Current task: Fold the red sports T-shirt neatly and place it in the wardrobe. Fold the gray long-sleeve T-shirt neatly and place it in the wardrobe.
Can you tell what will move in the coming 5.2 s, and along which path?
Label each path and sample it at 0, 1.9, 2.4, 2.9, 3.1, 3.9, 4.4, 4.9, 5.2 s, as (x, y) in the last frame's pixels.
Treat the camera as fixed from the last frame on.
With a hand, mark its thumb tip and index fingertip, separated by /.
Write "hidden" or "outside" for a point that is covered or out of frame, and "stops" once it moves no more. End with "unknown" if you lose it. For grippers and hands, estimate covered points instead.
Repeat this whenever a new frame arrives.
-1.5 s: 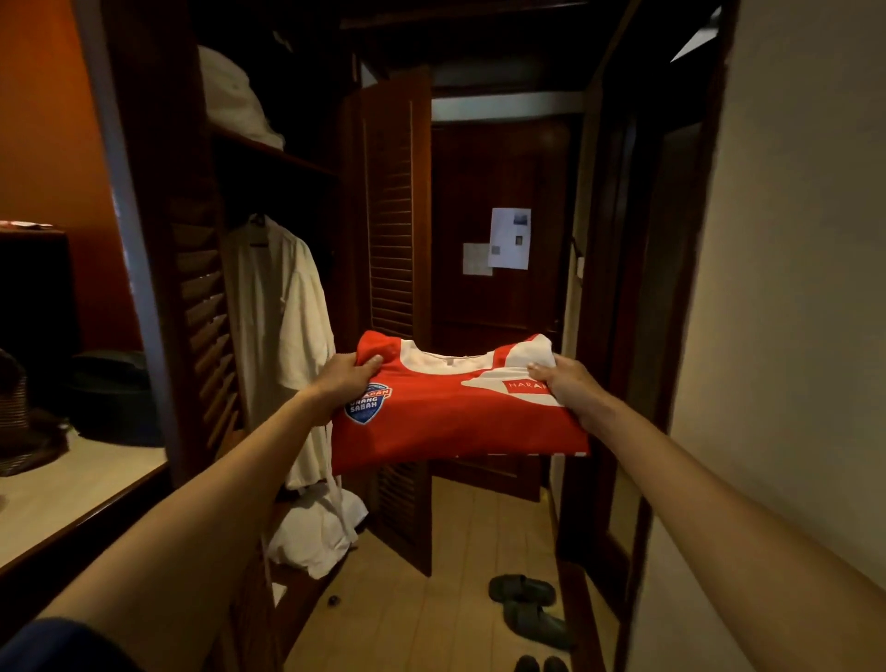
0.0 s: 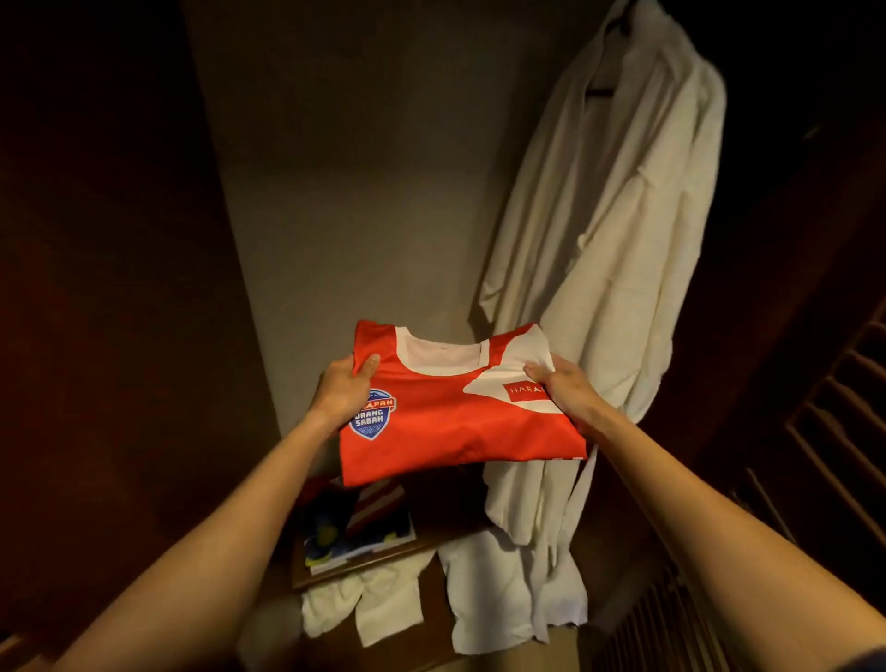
red sports T-shirt: (454, 405) (355, 516) (354, 518) (356, 517) (356, 514) (364, 516) (364, 516) (364, 516) hidden
left hand: (374, 355)/(376, 374) (310, 537)/(306, 540) (348, 515)/(334, 511) (321, 497)/(306, 486) (323, 495)/(312, 484) (326, 433)/(317, 439) (280, 368)/(268, 372) unknown
right hand: (527, 370)/(518, 360) (399, 510)/(402, 509) (375, 525)/(377, 505) (374, 495)/(384, 471) (382, 489)/(395, 471) (395, 398)/(398, 408) (362, 321)/(358, 327) outside unknown

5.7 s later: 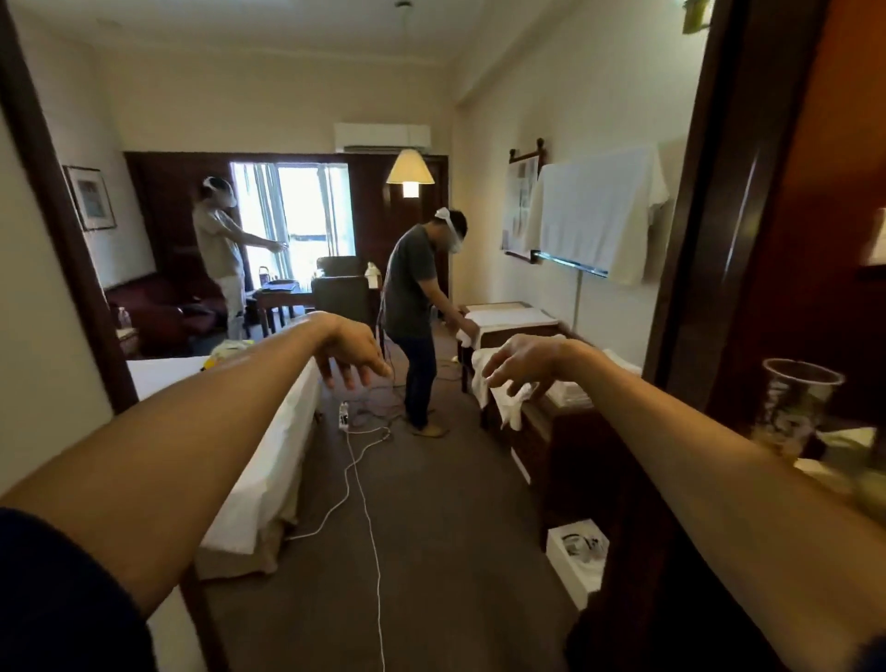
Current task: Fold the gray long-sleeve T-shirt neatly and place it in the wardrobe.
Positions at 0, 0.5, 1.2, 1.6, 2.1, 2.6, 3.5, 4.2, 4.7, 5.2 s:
gray long-sleeve T-shirt: (230, 349) (230, 349) (230, 349) (230, 349) (230, 349) (230, 349) (239, 345) (236, 322) (194, 281) (168, 263)
left hand: (390, 373)/(381, 372) (363, 297)/(356, 296) (317, 271)/(313, 273) (309, 268)/(306, 270) (285, 275)/(283, 277) (255, 292)/(253, 295) (232, 346)/(240, 346) (204, 315)/(208, 314) (156, 245)/(158, 244) (127, 196)/(126, 196)
right hand: (489, 383)/(481, 376) (418, 291)/(415, 290) (361, 265)/(360, 265) (343, 267)/(342, 267) (311, 273)/(309, 274) (277, 297)/(276, 299) (247, 360)/(248, 362) (234, 320)/(234, 321) (195, 260)/(192, 260) (174, 212)/(172, 217)

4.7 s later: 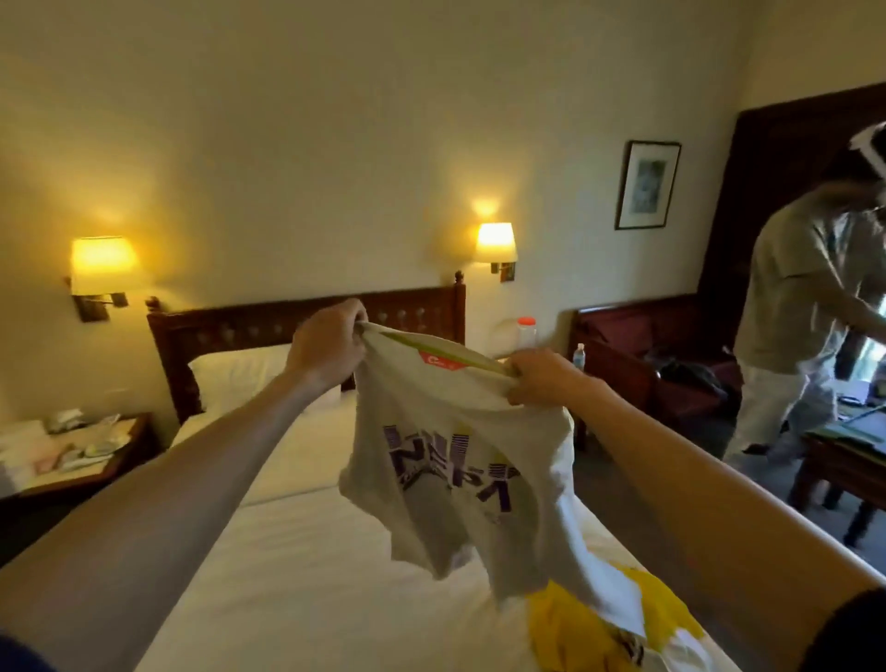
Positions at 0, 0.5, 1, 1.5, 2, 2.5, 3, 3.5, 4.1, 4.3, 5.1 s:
gray long-sleeve T-shirt: (457, 464) (198, 450) (130, 491) (137, 491) (209, 534) (242, 517) (258, 512) (278, 522) (260, 603) (222, 649) (214, 634)
left hand: (355, 328)/(363, 327) outside outside outside outside (9, 244)/(31, 264) (47, 257)/(51, 255) (74, 278)/(85, 286) (77, 396)/(93, 410) (16, 443)/(36, 456) (313, 588)/(318, 599)
right hand: (503, 392)/(506, 383) (318, 215)/(352, 239) (280, 188)/(286, 191) (325, 172)/(327, 193) (344, 240)/(346, 254) (372, 260)/(374, 267) (376, 249)/(377, 264) (382, 278)/(402, 292) (379, 351)/(390, 370) (337, 375)/(346, 394) (353, 479)/(342, 477)

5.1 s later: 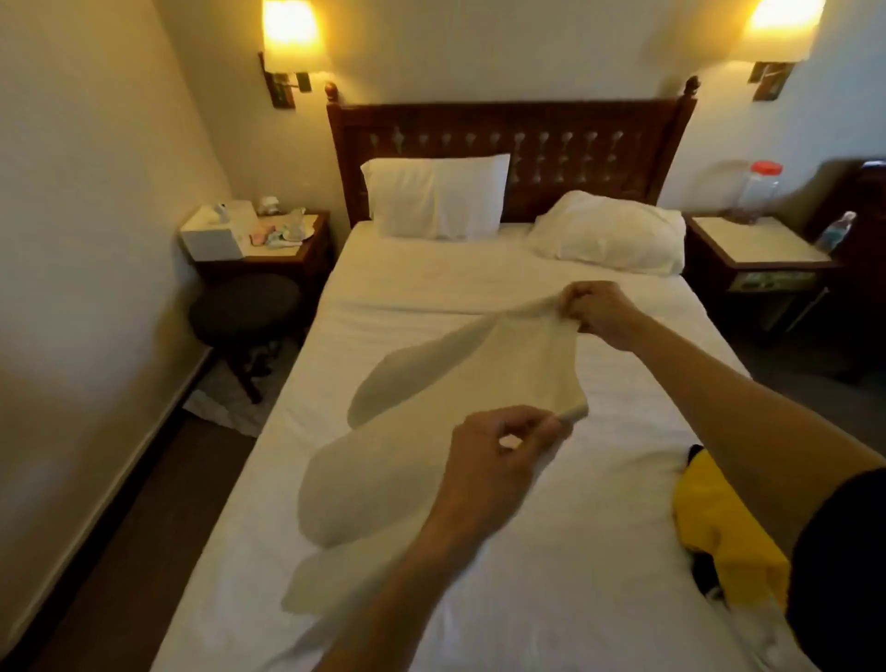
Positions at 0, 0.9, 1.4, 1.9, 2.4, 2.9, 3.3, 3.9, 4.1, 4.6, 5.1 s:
gray long-sleeve T-shirt: (429, 423) (495, 550) (491, 556) (493, 560) (479, 552) (472, 557) (470, 554) (474, 542) (476, 525) stops
left hand: (565, 425)/(570, 438) outside/(511, 655) (428, 660)/(440, 633) (360, 592)/(348, 605) (362, 612)/(348, 631) (334, 649)/(327, 671) (357, 508)/(356, 530) (374, 462)/(372, 470) (371, 465)/(373, 472) (375, 451)/(371, 465) (484, 486)/(480, 470)
right hand: (570, 317)/(562, 311) outside outside (458, 654)/(457, 651) (422, 665)/(432, 639) outside/(418, 668) (429, 514)/(422, 503) (467, 434)/(474, 436) (498, 390)/(498, 389) (476, 455)/(486, 451) (551, 450)/(559, 443)

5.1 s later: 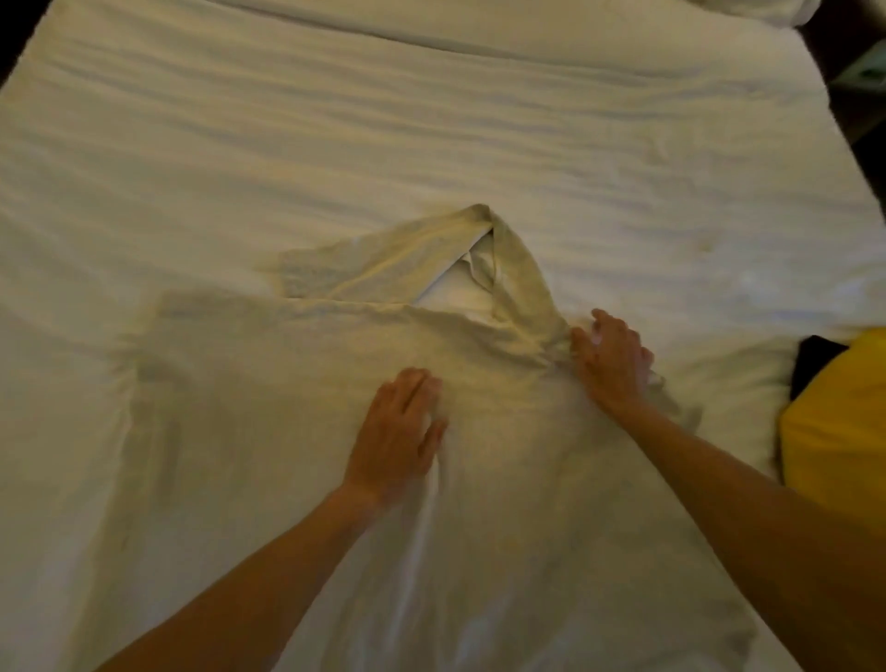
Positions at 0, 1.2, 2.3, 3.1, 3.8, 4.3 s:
gray long-sleeve T-shirt: (415, 492) (427, 480) (450, 512) (468, 568) (443, 588) (423, 579)
left hand: (443, 416)/(436, 377) (508, 441)/(496, 391) (551, 611)/(517, 542) outside/(543, 616) outside outside
right hand: (576, 334)/(588, 319) (660, 323)/(656, 331) (755, 602)/(775, 669) outside outside outside

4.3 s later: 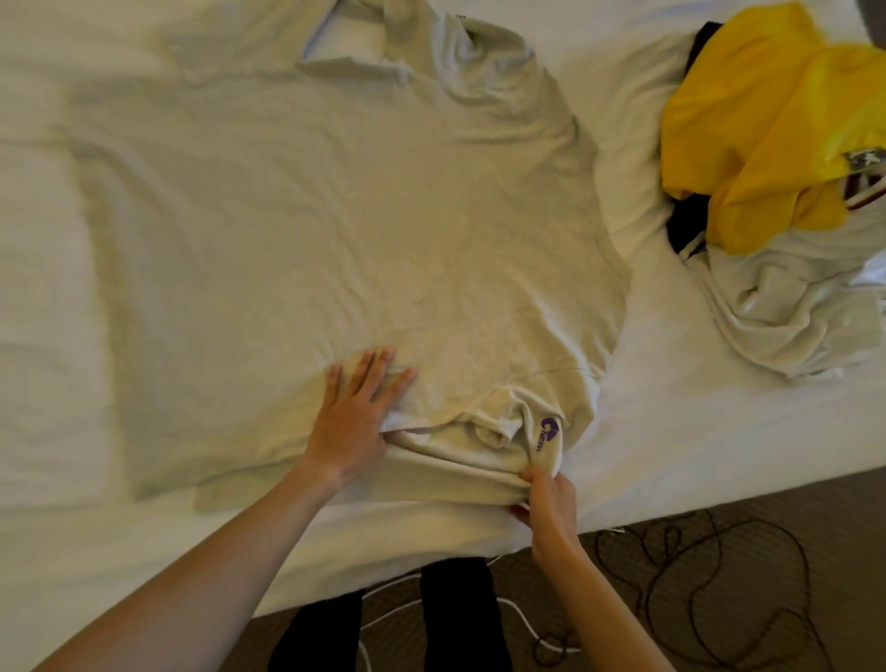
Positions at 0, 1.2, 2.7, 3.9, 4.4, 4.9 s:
gray long-sleeve T-shirt: (346, 270) (323, 207) (331, 207) (310, 233) (337, 230) (339, 221)
left hand: (379, 423)/(409, 365) (356, 282)/(361, 284) (103, 329)/(93, 334) (346, 334)/(331, 364) (363, 388)/(336, 391) (139, 295)/(138, 285)
right hand: (530, 471)/(523, 467) (590, 265)/(596, 260) (406, 309)/(403, 340) (565, 291)/(562, 300) (516, 318)/(555, 273) (441, 345)/(450, 296)

